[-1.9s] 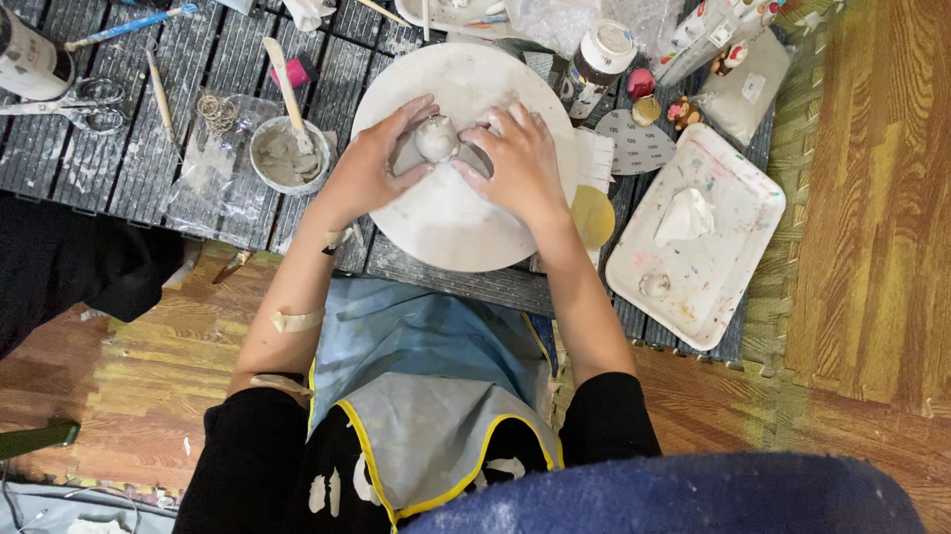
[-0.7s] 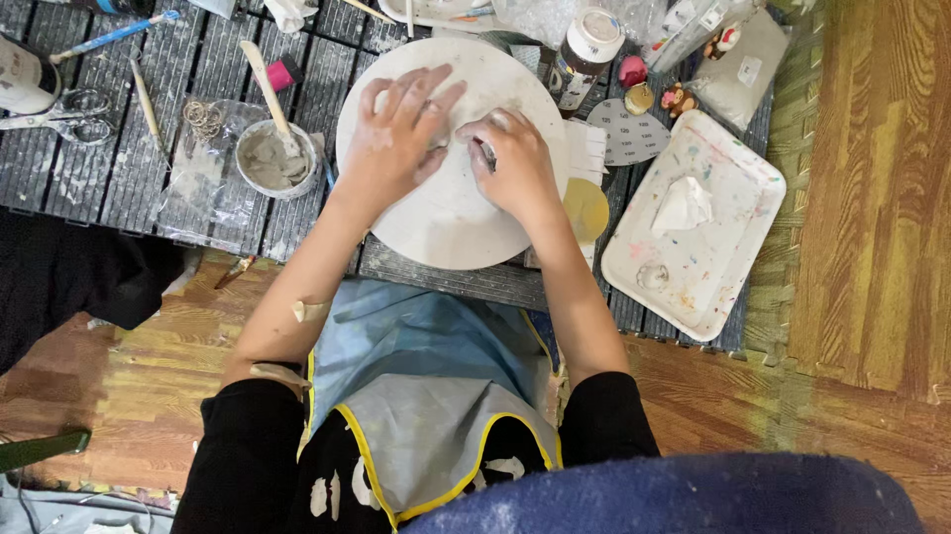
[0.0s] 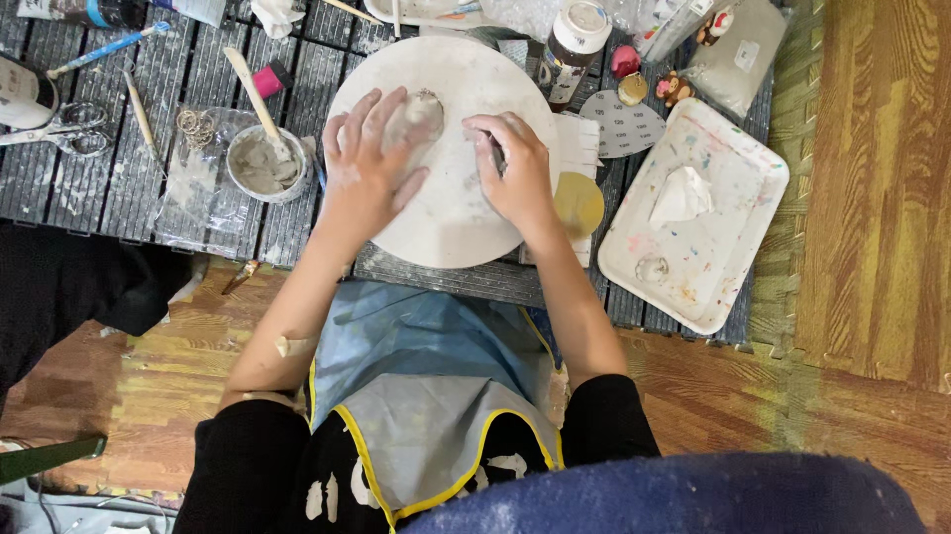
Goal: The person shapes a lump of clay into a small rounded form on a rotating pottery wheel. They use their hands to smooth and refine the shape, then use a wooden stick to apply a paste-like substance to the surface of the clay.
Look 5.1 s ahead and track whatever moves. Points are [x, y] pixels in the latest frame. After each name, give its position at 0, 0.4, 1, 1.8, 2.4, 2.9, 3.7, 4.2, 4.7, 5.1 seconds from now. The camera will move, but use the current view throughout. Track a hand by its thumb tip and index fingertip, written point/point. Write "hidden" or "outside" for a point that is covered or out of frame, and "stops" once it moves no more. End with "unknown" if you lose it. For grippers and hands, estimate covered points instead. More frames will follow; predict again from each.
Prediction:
small rounded clay figure: [422, 116] [428, 118] [419, 125] [416, 128] [416, 126] [407, 148] [401, 163] [410, 173] [397, 165] [396, 168]
rough lump of gray clay: [495, 153] [501, 161] [500, 162] [499, 156] [499, 155] [498, 111] [467, 96] stops
left hand: [424, 174]/[420, 127] [443, 194]/[435, 137] [423, 156]/[407, 82] [420, 165]/[419, 91] [421, 164]/[410, 77] [405, 187]/[380, 89] [404, 200]/[408, 136] [427, 207]/[418, 144] [415, 197]/[397, 137] [415, 200]/[401, 140]
right hand: [481, 137]/[470, 125] [487, 143]/[481, 135] [486, 143]/[480, 141] [486, 140]/[480, 135] [488, 139]/[481, 133] [468, 139]/[475, 120] [472, 188]/[469, 156] [449, 201]/[447, 158] [455, 208]/[439, 178] [451, 217]/[426, 183]

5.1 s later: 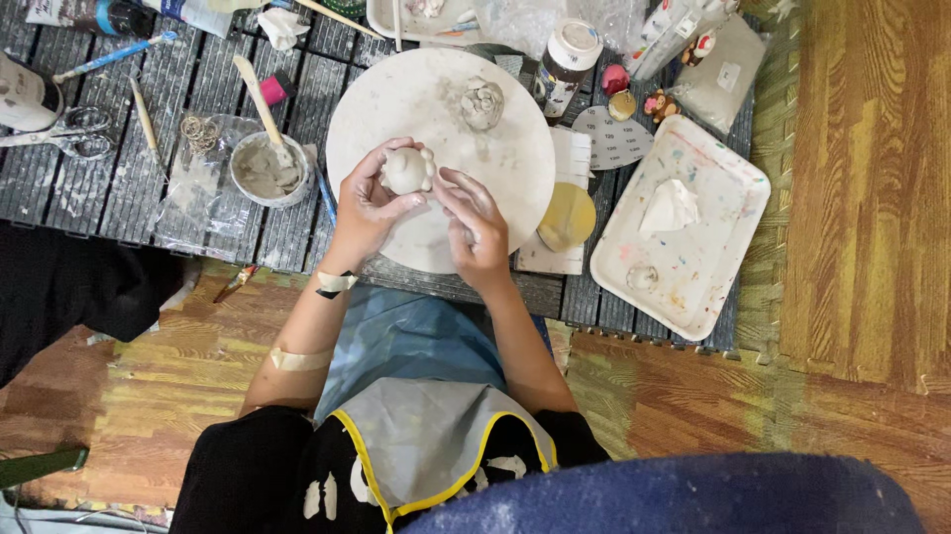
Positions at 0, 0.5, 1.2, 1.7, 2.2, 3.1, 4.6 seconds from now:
small rounded clay figure: [406, 171] [407, 170] [420, 183] [432, 200] [428, 190] [416, 176] [403, 146]
rough lump of gray clay: [480, 104] [480, 104] [480, 104] [480, 104] [480, 104] [480, 104] [493, 127]
left hand: [424, 202]/[410, 143] [423, 199]/[409, 143] [435, 220]/[425, 156] [440, 238]/[443, 175] [441, 225]/[433, 163] [436, 207]/[414, 150] [380, 136]/[405, 117]
right hand: [458, 219]/[436, 185] [457, 215]/[433, 187] [457, 203]/[466, 157] [465, 193]/[465, 158] [477, 209]/[478, 175] [472, 216]/[483, 176] [476, 116]/[487, 107]

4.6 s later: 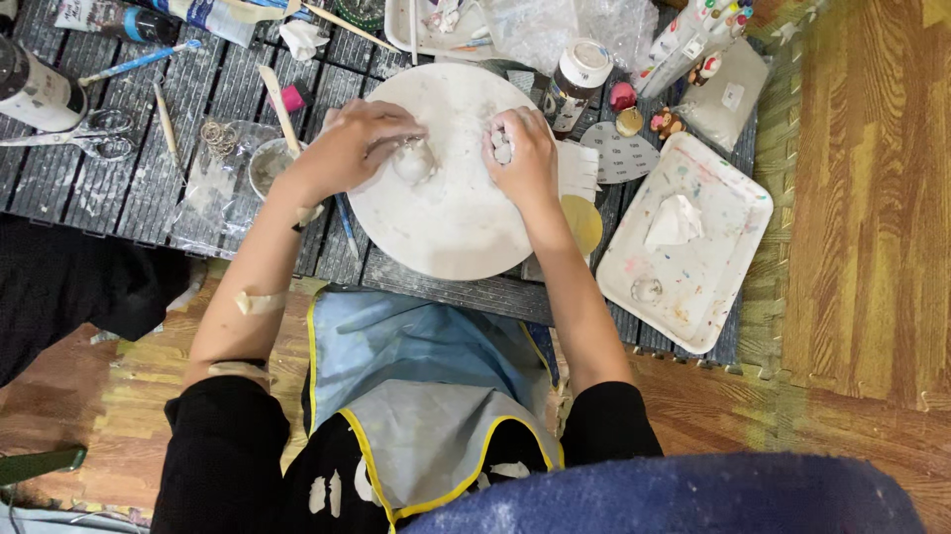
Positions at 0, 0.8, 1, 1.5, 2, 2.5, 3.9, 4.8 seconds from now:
small rounded clay figure: [415, 160] [408, 165] [409, 168] [410, 171] [411, 176] [407, 181] [421, 188] [420, 194]
rough lump of gray clay: [502, 145] [503, 141] [504, 143] [504, 143] [504, 146] [499, 133] [496, 125] [498, 126]
left hand: [393, 150]/[419, 133] [381, 138]/[376, 126] [396, 151]/[387, 143] [398, 188]/[406, 145] [392, 199]/[394, 163] [404, 218]/[395, 157] [431, 224]/[381, 140] [438, 224]/[398, 147]
right hand: [486, 135]/[497, 127] [485, 133]/[498, 128] [486, 133]/[497, 128] [485, 135]/[496, 129] [483, 136]/[495, 122] [450, 194]/[407, 165] [479, 127]/[499, 98] [479, 131]/[501, 97]

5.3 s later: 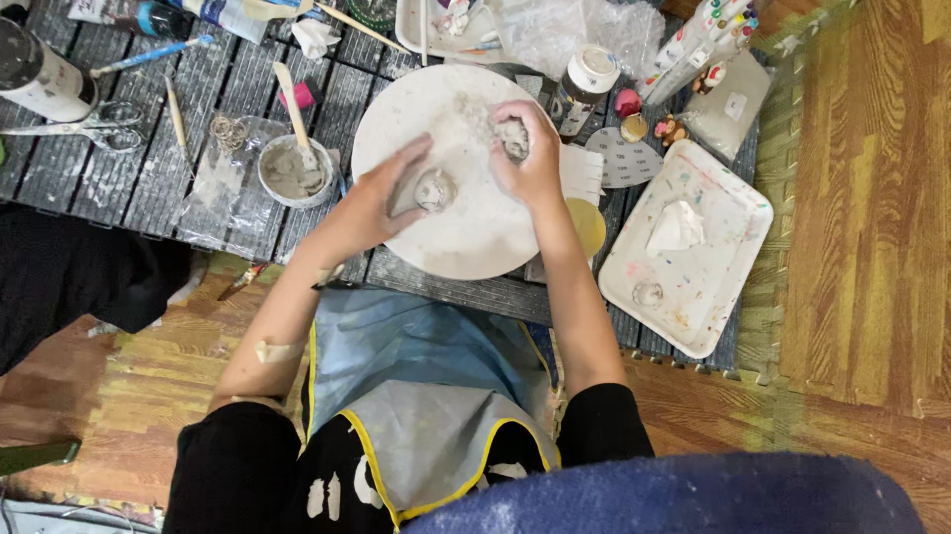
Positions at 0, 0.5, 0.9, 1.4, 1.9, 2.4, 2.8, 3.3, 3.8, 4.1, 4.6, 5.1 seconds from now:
small rounded clay figure: [434, 190] [429, 180] [429, 180] [428, 157] [426, 160] [426, 155] [427, 155] [450, 136] stops
rough lump of gray clay: [513, 139] [502, 149] [496, 154] [507, 190] [507, 191] [507, 190] [508, 192] [523, 223] [513, 221] [460, 198] [475, 175] [507, 190]
left hand: [423, 220]/[427, 141] [436, 239]/[396, 143] [419, 217]/[405, 123] [420, 182]/[390, 120] [408, 105]/[399, 46] [437, 179]/[428, 159] [412, 183]/[427, 154] [489, 261]/[491, 207] [474, 223]/[494, 197] [455, 173]/[448, 167] [463, 191]/[467, 154] [503, 215]/[489, 164]
right hand: [500, 141]/[503, 115] [481, 143]/[496, 139] [473, 146]/[489, 151] [480, 180]/[501, 181] [480, 183]/[500, 186] [480, 182]/[500, 184] [481, 182]/[501, 183] [494, 231]/[529, 192] [498, 231]/[529, 199] [496, 205]/[506, 177] [480, 194]/[495, 152] [525, 191]/[513, 152]

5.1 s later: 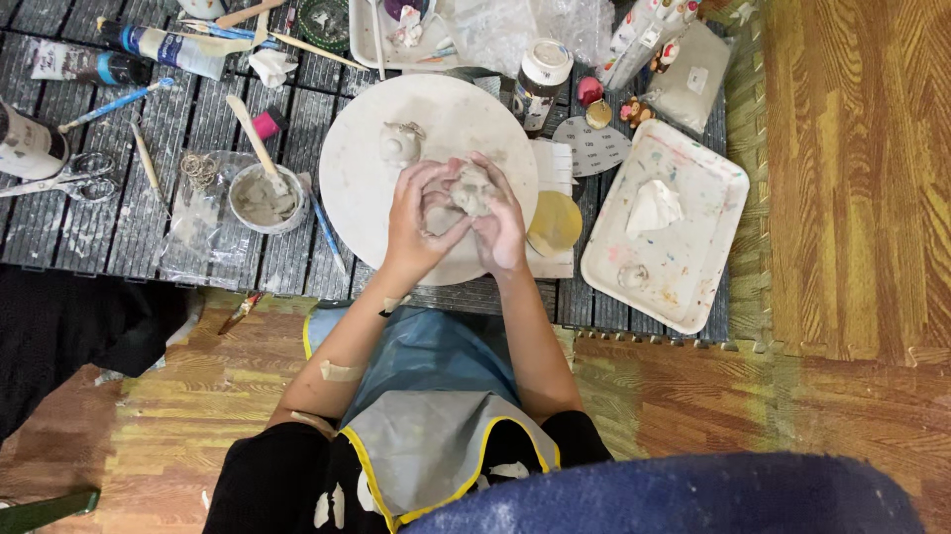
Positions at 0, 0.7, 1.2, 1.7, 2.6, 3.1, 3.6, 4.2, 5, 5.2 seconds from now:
rough lump of gray clay: [470, 193] [471, 196] [479, 200] [474, 205] [442, 227] [462, 211] [430, 210] [455, 215] [406, 216] [393, 207]
left hand: [470, 218]/[448, 169] [471, 226]/[460, 171] [484, 233]/[472, 180] [486, 236]/[477, 179] [471, 219]/[455, 222] [419, 234]/[418, 203] [395, 232]/[394, 213] [415, 224]/[407, 201] [443, 248]/[404, 190] [397, 241]/[366, 186]
right hand: [488, 191]/[472, 153] [487, 201]/[490, 158] [485, 207]/[483, 165] [487, 205]/[486, 173] [512, 200]/[478, 164] [446, 209]/[455, 194] [414, 216]/[428, 202] [425, 219]/[444, 181] [456, 229]/[461, 205] [415, 237]/[414, 195]

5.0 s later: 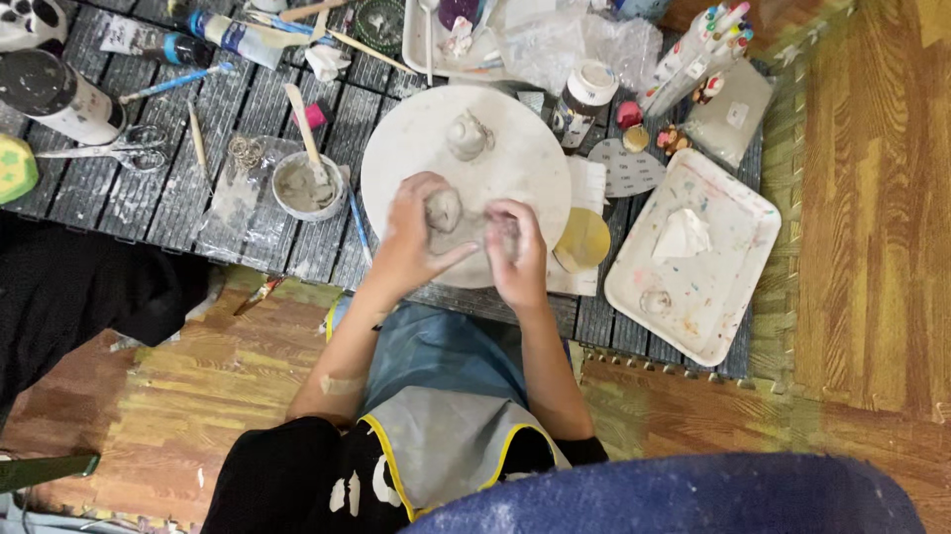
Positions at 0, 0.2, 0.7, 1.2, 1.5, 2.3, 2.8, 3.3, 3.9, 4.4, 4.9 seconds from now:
rough lump of gray clay: [443, 211] [430, 201] [439, 198] [450, 214] [467, 220] [460, 220] [455, 217] [459, 214] [467, 211] [486, 213] [454, 245]
left hand: [474, 245]/[444, 185] [430, 235]/[408, 179] [430, 222]/[417, 176] [447, 228]/[442, 197] [450, 231]/[458, 205] [457, 216]/[450, 205] [429, 208]/[440, 185] [432, 207]/[437, 185] [462, 214]/[461, 189] [463, 229]/[467, 199] [454, 229]/[451, 197]
right hand: [487, 229]/[494, 207] [448, 233]/[452, 192] [444, 215]/[446, 183] [469, 203]/[462, 176] [488, 210]/[483, 200] [471, 206]/[467, 196] [461, 222]/[476, 182] [455, 214]/[464, 192] [474, 216]/[484, 198] [500, 195]/[492, 186] [432, 243]/[447, 225]

